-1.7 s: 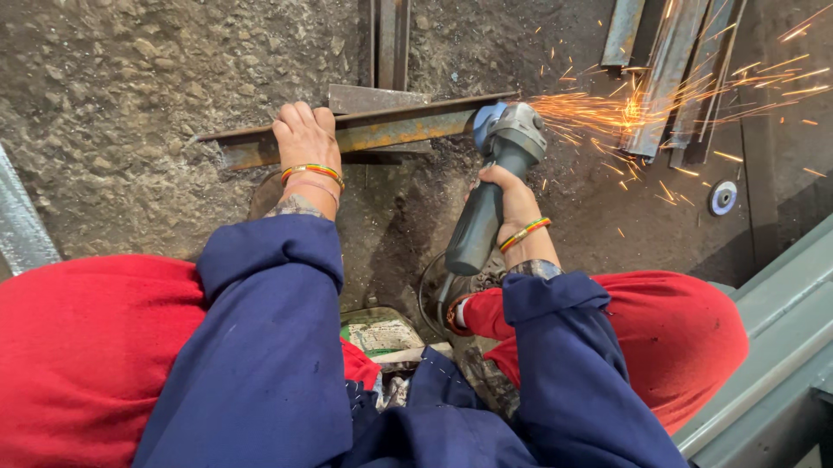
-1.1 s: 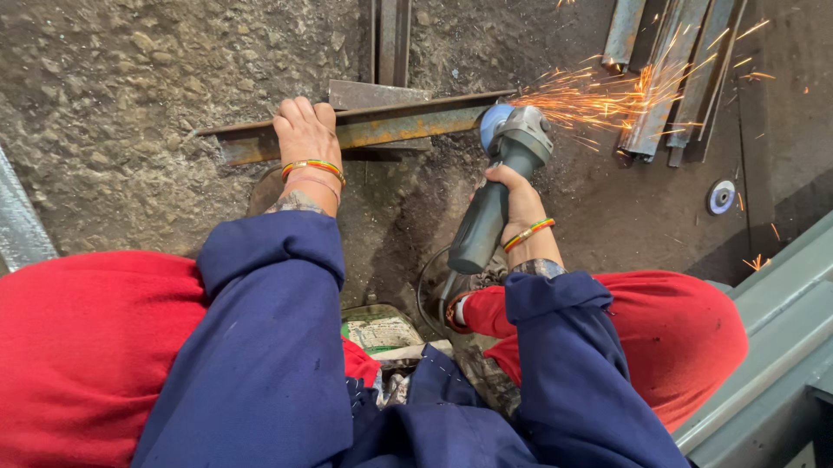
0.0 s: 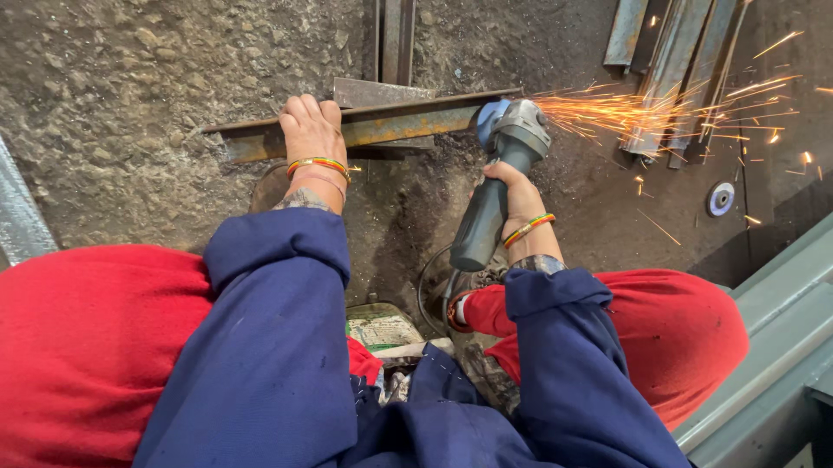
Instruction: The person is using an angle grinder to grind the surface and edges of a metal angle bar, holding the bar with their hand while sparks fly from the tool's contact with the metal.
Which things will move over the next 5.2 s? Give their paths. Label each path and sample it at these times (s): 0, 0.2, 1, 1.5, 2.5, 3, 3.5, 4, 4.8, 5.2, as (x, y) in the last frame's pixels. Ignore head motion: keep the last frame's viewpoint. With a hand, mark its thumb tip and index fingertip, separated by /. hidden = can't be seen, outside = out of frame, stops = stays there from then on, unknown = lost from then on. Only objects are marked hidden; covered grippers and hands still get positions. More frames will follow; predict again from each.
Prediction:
grey angle grinder with blue disc: (501, 175) (505, 184) (489, 195) (490, 188) (477, 178) (471, 179) (487, 180) (478, 174) (489, 175) (486, 169)
right hand: (488, 169)/(490, 171) (495, 172)/(492, 177) (481, 188)/(479, 191) (484, 180)/(481, 181) (468, 175)/(465, 176) (459, 181)/(455, 180) (480, 173)/(474, 175) (466, 171)/(464, 172) (475, 172)/(473, 173) (467, 174)/(470, 173)

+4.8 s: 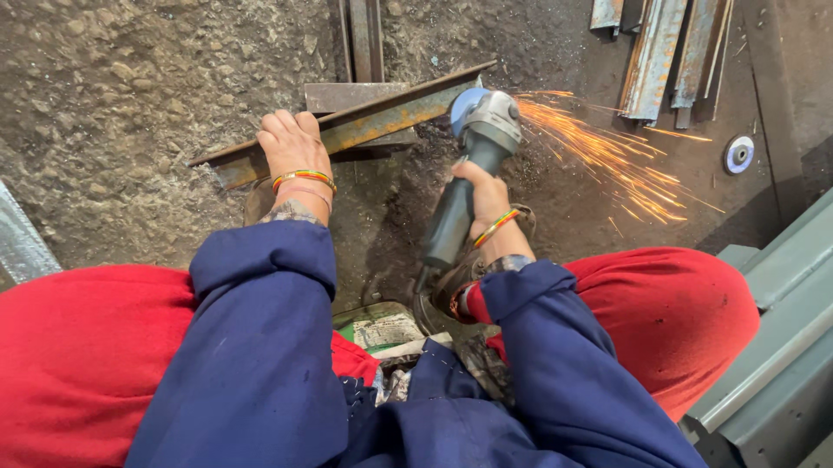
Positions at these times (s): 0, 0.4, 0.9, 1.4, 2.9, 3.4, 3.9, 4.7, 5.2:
grey angle grinder with blue disc: (472, 169) (469, 163) (474, 155) (482, 146) (459, 142) (442, 147) (482, 133) (459, 145) (435, 171)
rusty steel angle bar: (344, 127) (344, 126) (346, 126) (348, 126) (346, 117) (346, 116) (370, 113) (371, 120) (372, 123)
left hand: (304, 136)/(297, 129) (305, 136)/(296, 127) (305, 136)/(297, 129) (305, 136)/(296, 125) (304, 131)/(299, 122) (306, 130)/(300, 119) (289, 132)/(283, 122) (271, 155)/(277, 158) (268, 151)/(274, 154)
right hand: (458, 167)/(457, 168) (450, 170)/(454, 168) (457, 157)/(463, 155) (469, 141)/(469, 143) (440, 149)/(448, 143) (424, 158)/(434, 149) (463, 135)/(470, 131) (439, 156)/(452, 145) (418, 189)/(429, 173)

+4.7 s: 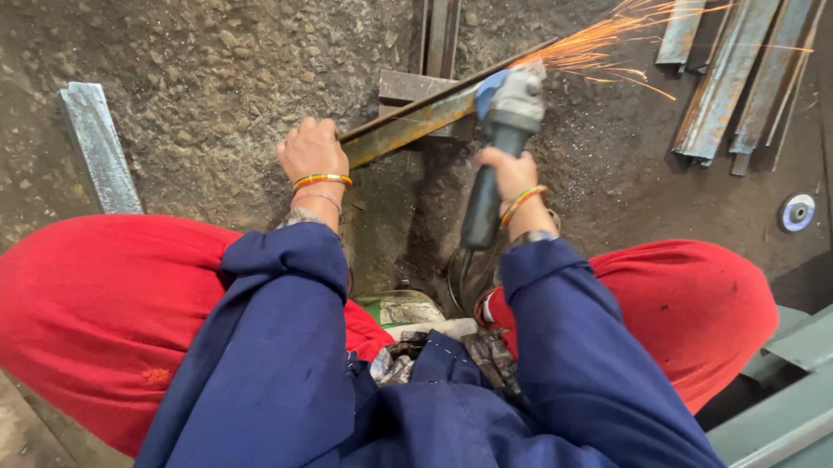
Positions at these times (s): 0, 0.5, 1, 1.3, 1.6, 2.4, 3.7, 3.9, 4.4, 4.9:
grey angle grinder with blue disc: (502, 148) (476, 169) (487, 165) (521, 154) (465, 176) (516, 157) (468, 179) (448, 187) (516, 165) (449, 191)
right hand: (482, 155)/(495, 149) (457, 184)/(470, 172) (467, 179)/(480, 168) (503, 156)/(513, 155) (447, 195)/(464, 180) (497, 162)/(510, 156) (449, 196)/(468, 181) (429, 209)/(449, 190) (494, 173)/(510, 167) (429, 215)/(449, 196)

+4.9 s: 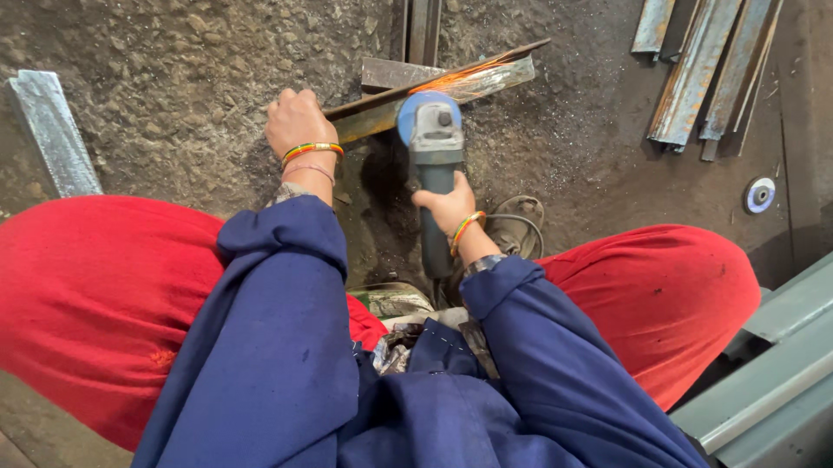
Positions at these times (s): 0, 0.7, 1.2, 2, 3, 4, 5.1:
grey angle grinder with blue disc: (436, 174) (516, 144) (512, 144) (529, 137) (475, 162) (446, 156) (414, 172)
rusty steel angle bar: (411, 104) (419, 101) (420, 100) (422, 105) (416, 100) (438, 77) (444, 73)
left hand: (307, 107)/(311, 107) (310, 110)/(313, 109) (313, 108)/(315, 110) (315, 108)/(318, 110) (310, 106)/(311, 111) (322, 102)/(328, 108) (317, 106)/(324, 112)
right hand: (417, 198)/(436, 180) (498, 144)/(513, 143) (495, 147)/(509, 142) (510, 131)/(519, 133) (456, 170)/(467, 161) (430, 172)/(443, 155) (399, 194)/(418, 172)

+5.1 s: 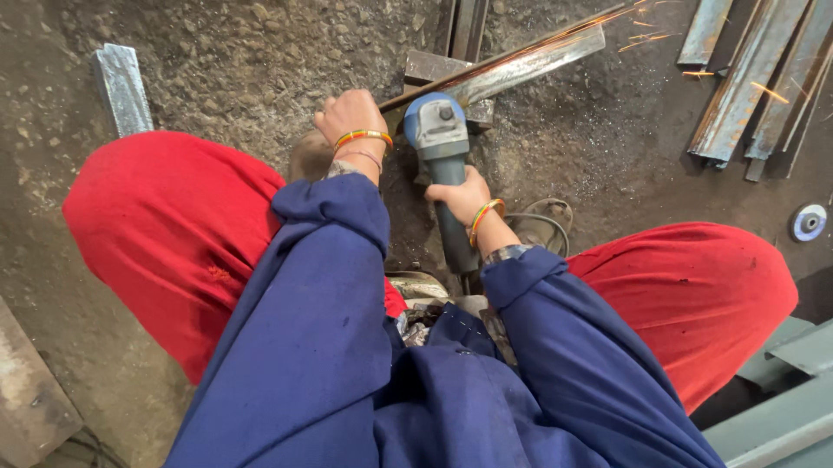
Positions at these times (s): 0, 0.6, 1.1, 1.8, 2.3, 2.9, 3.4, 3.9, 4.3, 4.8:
grey angle grinder with blue disc: (446, 172) (502, 161) (474, 168) (469, 170) (466, 168) (515, 151) (464, 165) (472, 160) (485, 154) (445, 168)
left hand: (359, 102)/(365, 108) (362, 101)/(366, 106) (359, 98)/(363, 103) (360, 96)/(364, 100) (359, 96)/(363, 99) (362, 97)/(366, 101) (362, 93)/(366, 95) stops
right hand: (430, 192)/(449, 173) (486, 173)/(499, 163) (459, 188)/(477, 171) (452, 193)/(468, 175) (450, 188)/(472, 169) (495, 158)/(509, 151) (446, 186)/(466, 165) (455, 180)/(477, 163) (464, 171)/(486, 155) (432, 195)/(450, 170)

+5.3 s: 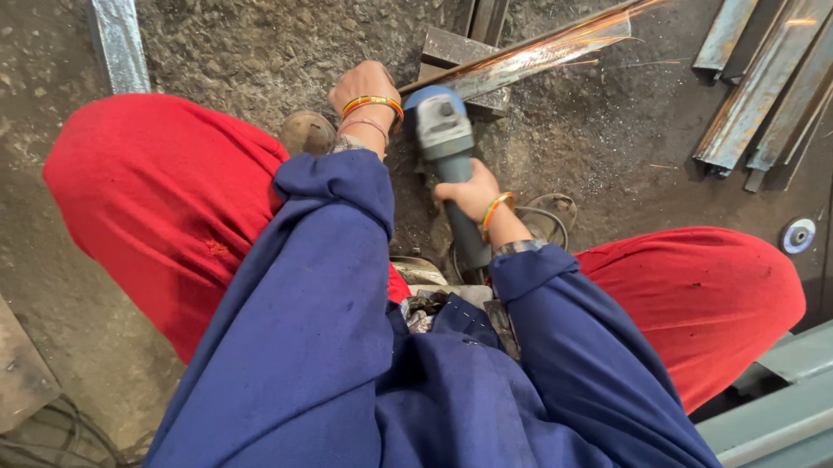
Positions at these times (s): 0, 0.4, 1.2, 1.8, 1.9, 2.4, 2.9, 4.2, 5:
grey angle grinder with blue disc: (453, 166) (470, 159) (439, 178) (435, 179) (439, 173) (432, 178) (442, 171) (440, 178) (438, 185)
right hand: (439, 190)/(459, 163) (453, 180)/(466, 163) (428, 203)/(448, 174) (424, 205)/(445, 172) (430, 202)/(447, 177) (422, 207)/(442, 174) (433, 199)/(452, 171) (430, 204)/(452, 172) (431, 215)/(451, 175)

